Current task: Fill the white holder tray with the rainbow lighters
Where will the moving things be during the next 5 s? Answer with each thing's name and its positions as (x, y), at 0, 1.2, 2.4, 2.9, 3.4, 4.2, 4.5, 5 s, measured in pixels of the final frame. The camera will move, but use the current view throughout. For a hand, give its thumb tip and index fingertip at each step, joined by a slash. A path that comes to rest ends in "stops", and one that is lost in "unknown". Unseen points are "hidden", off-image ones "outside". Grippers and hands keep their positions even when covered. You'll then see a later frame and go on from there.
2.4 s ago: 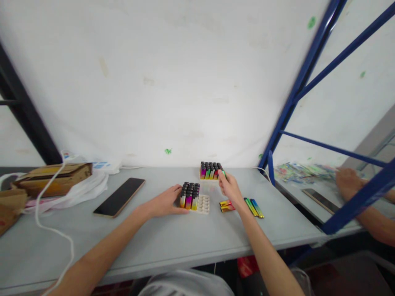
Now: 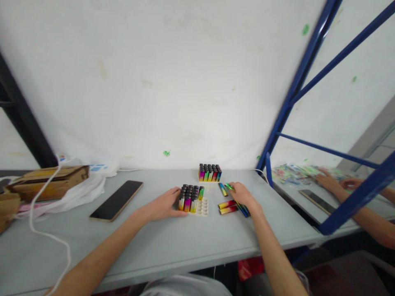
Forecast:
green-yellow lighter: (230, 188) (216, 184) (201, 194) (201, 194) (201, 194) (201, 194) (201, 194) hidden
blue-yellow lighter: (223, 189) (223, 189) (223, 189) (225, 188) (220, 178) (213, 181) (207, 194) (202, 197)
right hand: (232, 189)/(228, 186) (212, 177)/(213, 185) (224, 186)/(223, 183) (228, 191)/(224, 188) (214, 176)/(216, 183) (207, 180)/(208, 187) (203, 188)/(211, 196) (200, 198)/(207, 204)

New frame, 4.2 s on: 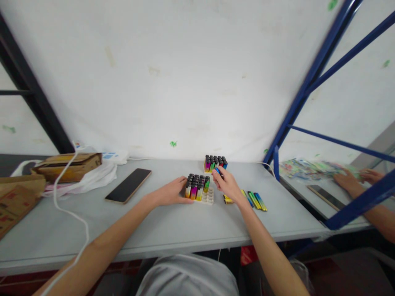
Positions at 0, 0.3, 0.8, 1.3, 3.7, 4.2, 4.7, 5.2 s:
blue-yellow lighter: (218, 172) (212, 184) (207, 187) (207, 186) (207, 186) (207, 186) hidden hidden
red-yellow lighter: (230, 201) (230, 201) (230, 201) (230, 201) (217, 180) (215, 176) (209, 188) (207, 189)
right hand: (212, 171)/(213, 178) (209, 179)/(217, 187) (206, 187)/(212, 194) (213, 190)/(214, 192) (215, 170)/(218, 184) (210, 177)/(212, 180) (206, 191)/(211, 193) (206, 192)/(210, 193)

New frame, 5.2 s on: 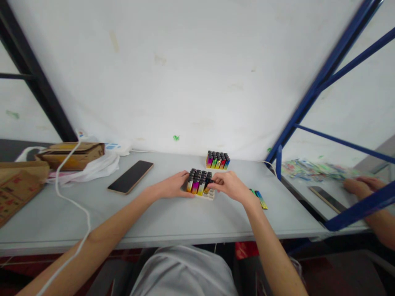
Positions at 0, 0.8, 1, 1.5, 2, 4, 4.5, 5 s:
red-yellow lighter: hidden (227, 181) (228, 183) (225, 172) (221, 170) (207, 187) stops
blue-yellow lighter: (261, 200) (261, 200) (261, 200) (261, 200) (261, 200) (261, 200) (261, 200) (254, 196)
right hand: (207, 187)/(211, 188) (223, 183)/(223, 183) (227, 185)/(226, 184) (223, 164)/(226, 172) (220, 159)/(219, 174) (207, 190)/(209, 192) (241, 182)/(243, 182) (239, 194)/(244, 187)

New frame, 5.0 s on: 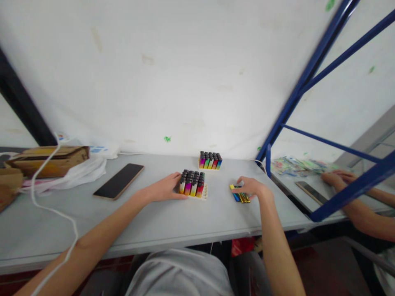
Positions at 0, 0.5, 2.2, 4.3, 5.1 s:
blue-yellow lighter: (246, 194) (229, 189) hidden (207, 179) (207, 179)
green-yellow lighter: (241, 194) (224, 189) hidden (217, 171) (213, 178)
blue-yellow lighter: (235, 193) (218, 189) stops
right hand: (231, 193)/(237, 186) (224, 182)/(225, 183) unknown

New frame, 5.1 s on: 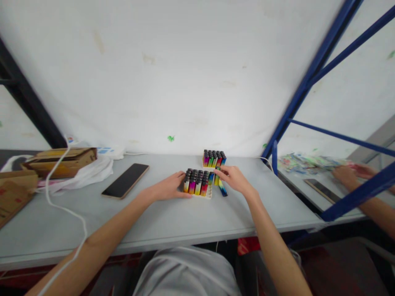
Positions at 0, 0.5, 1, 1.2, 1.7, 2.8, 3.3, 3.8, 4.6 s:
blue-yellow lighter: (222, 188) (222, 188) (222, 188) (223, 186) (225, 163) (224, 169) (223, 172) (214, 182) (213, 184)
right hand: (214, 171)/(222, 180) (212, 182)/(219, 189) (218, 181)/(219, 178) (219, 184)/(218, 180) (220, 166)/(222, 161) (217, 166)/(221, 176) (216, 165)/(219, 172) (214, 184)/(219, 191) (210, 199)/(218, 196)

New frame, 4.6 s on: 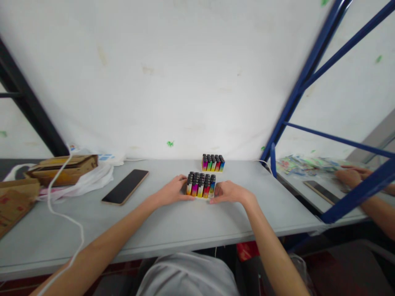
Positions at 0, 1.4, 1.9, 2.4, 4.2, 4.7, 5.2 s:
white holder tray being filled with lighters: (201, 187) (213, 173) (214, 173) (213, 173) (198, 185) stops
second full tray of rainbow lighters: (213, 163) (213, 163) (213, 163) (213, 163) (197, 166) (198, 166) hidden
left hand: (196, 199)/(194, 185) (210, 182)/(207, 175) (210, 182)/(207, 175) (210, 182)/(207, 175) (188, 165)/(191, 161) (179, 156)/(184, 156) (204, 176)/(201, 163)
right hand: (210, 203)/(217, 199) (214, 182)/(218, 175) (214, 182)/(218, 176) (214, 182)/(218, 175) (206, 159)/(201, 159) (190, 158)/(195, 162) unknown

